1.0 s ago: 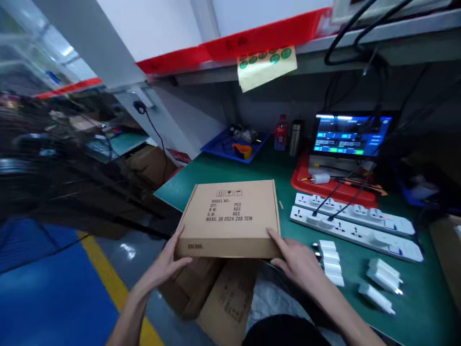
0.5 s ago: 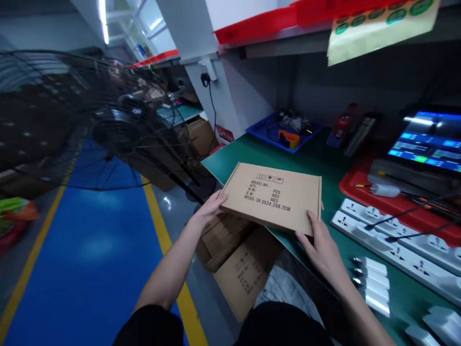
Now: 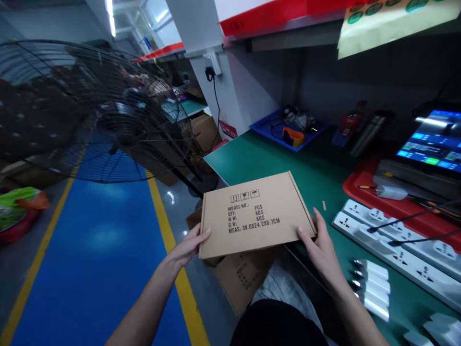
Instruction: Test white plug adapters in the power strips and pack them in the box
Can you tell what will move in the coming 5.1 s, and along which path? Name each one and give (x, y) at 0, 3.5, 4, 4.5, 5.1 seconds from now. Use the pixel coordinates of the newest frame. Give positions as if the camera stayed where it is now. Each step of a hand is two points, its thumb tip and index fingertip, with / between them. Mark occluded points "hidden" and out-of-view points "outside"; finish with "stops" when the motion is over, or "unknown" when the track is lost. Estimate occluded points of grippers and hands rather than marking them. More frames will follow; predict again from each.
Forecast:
closed printed cardboard box: (254, 215) hidden (334, 295) stops
open cardboard box: hidden hidden hidden (255, 195) (296, 184)

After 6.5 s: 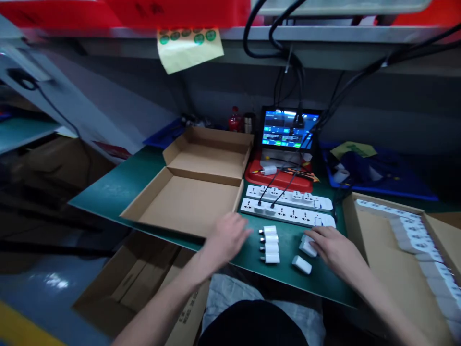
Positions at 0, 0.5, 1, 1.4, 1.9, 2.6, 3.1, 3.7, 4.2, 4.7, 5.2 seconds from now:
white plug adapter: (310, 242) (321, 221) (310, 216) (308, 217) (314, 218) stops
white plug adapter: (307, 250) (301, 229) (297, 214) stops
white plug adapter: (303, 264) (303, 264) (303, 264) (303, 264) (303, 264) (303, 264) (303, 264) (303, 264) (290, 240) (281, 223) (275, 210)
white plug adapter: (259, 209) (259, 209) (259, 209) (259, 209) (259, 209) (259, 209) (261, 207) (263, 204) (264, 216) (205, 231) (205, 229)
white plug adapter: (271, 211) (271, 211) (271, 211) (271, 211) (271, 211) hidden hidden (277, 200) (274, 216) (213, 231) (215, 231)
thin black test cable: (264, 192) (264, 192) (264, 192) (264, 192) (267, 189) (302, 194) stops
thin black test cable: (280, 195) (280, 195) (280, 195) (280, 195) (286, 191) (323, 202) stops
left hand: (252, 230)/(248, 228) (300, 252)/(299, 246) (295, 215)/(296, 213) (292, 219)/(299, 212) (260, 204)/(262, 206) (301, 209)/(300, 214) (299, 215)/(296, 212) (259, 210)/(263, 204) (273, 221)/(271, 203) (213, 219)/(207, 230) (278, 265)/(281, 251)
right hand: (310, 240)/(304, 235) (322, 223)/(316, 215) (315, 222)/(307, 214) (311, 221)/(305, 211) (274, 203)/(274, 204) (315, 214)/(315, 218) (319, 213)/(320, 217) (277, 204)/(273, 198) (276, 222)/(275, 212) unknown

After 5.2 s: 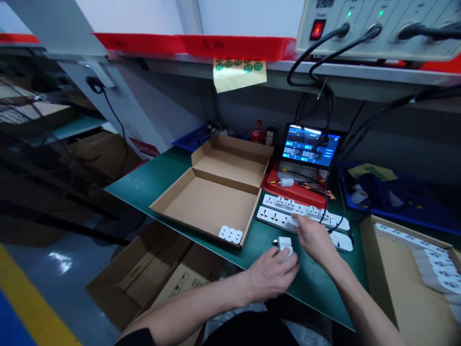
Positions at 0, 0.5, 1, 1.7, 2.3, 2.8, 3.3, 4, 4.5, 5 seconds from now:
white plug adapter: (329, 236) (329, 236) (329, 236) hidden hidden hidden (338, 225) (246, 215) (236, 224) (227, 233)
white plug adapter: (314, 232) (314, 232) (314, 232) hidden hidden hidden (322, 229) (241, 211) (231, 221) (220, 231)
white plug adapter: (285, 242) (281, 230) (276, 217) hidden hidden (275, 217) stops
white plug adapter: (289, 266) (289, 266) (289, 266) (289, 266) (289, 266) (289, 266) (289, 266) (289, 266) (286, 266) (335, 236)
thin black test cable: (323, 213) (323, 213) (323, 213) (300, 195) (281, 199) stops
thin black test cable: (339, 223) (339, 223) (339, 223) (327, 218) (302, 205) stops
left hand: (293, 278)/(297, 264) (282, 239)/(284, 231) (275, 219)/(275, 220) (297, 214)/(297, 218) (277, 211)/(278, 215) (282, 212)/(280, 211) (313, 235)/(318, 233) (254, 218)/(249, 207) (235, 219)/(227, 223) (286, 264)/(293, 262)
right hand: (298, 226)/(292, 216) (296, 225)/(288, 219) (338, 234)/(338, 239) (319, 226)/(316, 228) (292, 216)/(290, 219) (303, 221)/(302, 217) (340, 233)/(336, 224) (292, 252)/(290, 245) (293, 268)/(291, 262) (336, 238)/(328, 229)

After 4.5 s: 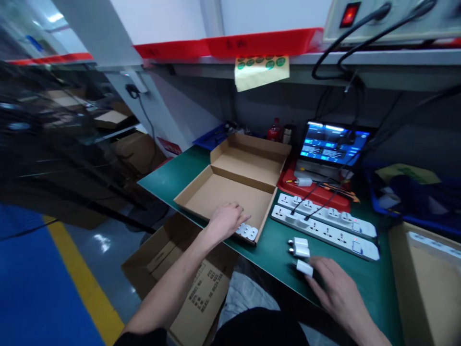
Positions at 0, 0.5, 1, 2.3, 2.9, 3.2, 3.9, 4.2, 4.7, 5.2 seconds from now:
white plug adapter: (251, 222) (240, 229) stops
white plug adapter: (246, 218) (235, 226) stops
white plug adapter: (303, 221) (303, 221) hidden hidden hidden hidden hidden (303, 219) (322, 219) (277, 224)
white plug adapter: (290, 216) (290, 216) (290, 216) hidden hidden hidden hidden (295, 215) (298, 210) (270, 219)
white plug adapter: (301, 252) (301, 254) (334, 231) hidden (342, 237) stops
white plug adapter: (305, 269) (360, 243) (345, 237) hidden (356, 243) stops
thin black test cable: (300, 202) (300, 202) (300, 202) (305, 198) (345, 213) (346, 212) (351, 216) stops
thin black test cable: (317, 210) (317, 210) (317, 210) (350, 216) (369, 226) (368, 225) (374, 224) (369, 228) stops
left hand: (252, 216)/(244, 220) (303, 267)/(311, 266) (327, 236)/(333, 234) (299, 213)/(299, 217) (339, 229)/(337, 234) (340, 229)/(337, 233) (340, 234)/(333, 232) (291, 220)/(298, 216) (297, 216)/(302, 211) (276, 227)/(272, 208)
right hand: (312, 272)/(309, 266) (362, 246)/(352, 235) (355, 246)/(343, 235) (337, 225)/(336, 228) (359, 237)/(358, 243) (357, 238)/(357, 243) (356, 234)/(356, 239) (313, 229)/(306, 221) (317, 220)/(311, 211) (305, 237)/(301, 224)

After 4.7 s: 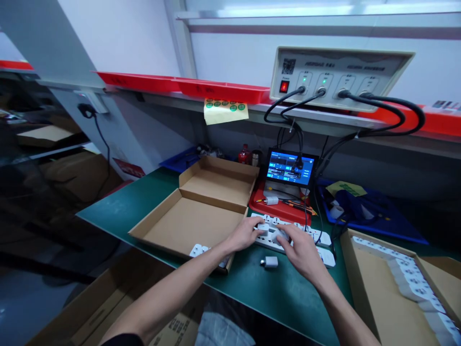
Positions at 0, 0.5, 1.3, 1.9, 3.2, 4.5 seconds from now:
white plug adapter: (282, 234) (243, 244) (191, 249) stops
white plug adapter: (264, 228) (237, 240) (183, 247) stops
white plug adapter: (271, 261) (271, 261) (268, 259) (256, 236) (260, 238) (260, 238)
stack of white plug adapters: hidden hidden hidden hidden (407, 283) (278, 294)
left hand: (263, 233)/(268, 228) (243, 248)/(239, 228) (265, 266)/(274, 242) (258, 238)/(261, 236) (416, 305)/(407, 274) (273, 303)/(294, 278)
right hand: (278, 235)/(274, 227) (269, 253)/(266, 241) (271, 265)/(268, 250) (325, 302)/(317, 290) outside outside

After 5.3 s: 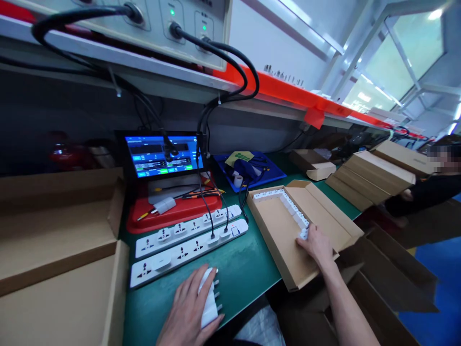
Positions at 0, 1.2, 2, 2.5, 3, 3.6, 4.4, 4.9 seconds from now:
stack of white plug adapters: (210, 298) (207, 295) (189, 292) (193, 292) (197, 293) (191, 306) (194, 317) (194, 315)
stack of white plug adapters: (305, 233) (276, 234) (233, 271) (246, 256) (259, 240) (211, 288) (220, 291) (232, 272)
left hand: (213, 306)/(217, 271) (208, 308)/(210, 269) (205, 303)/(188, 266) unknown
right hand: (300, 237)/(309, 233) (268, 245)/(279, 217) (230, 288)/(232, 250) unknown

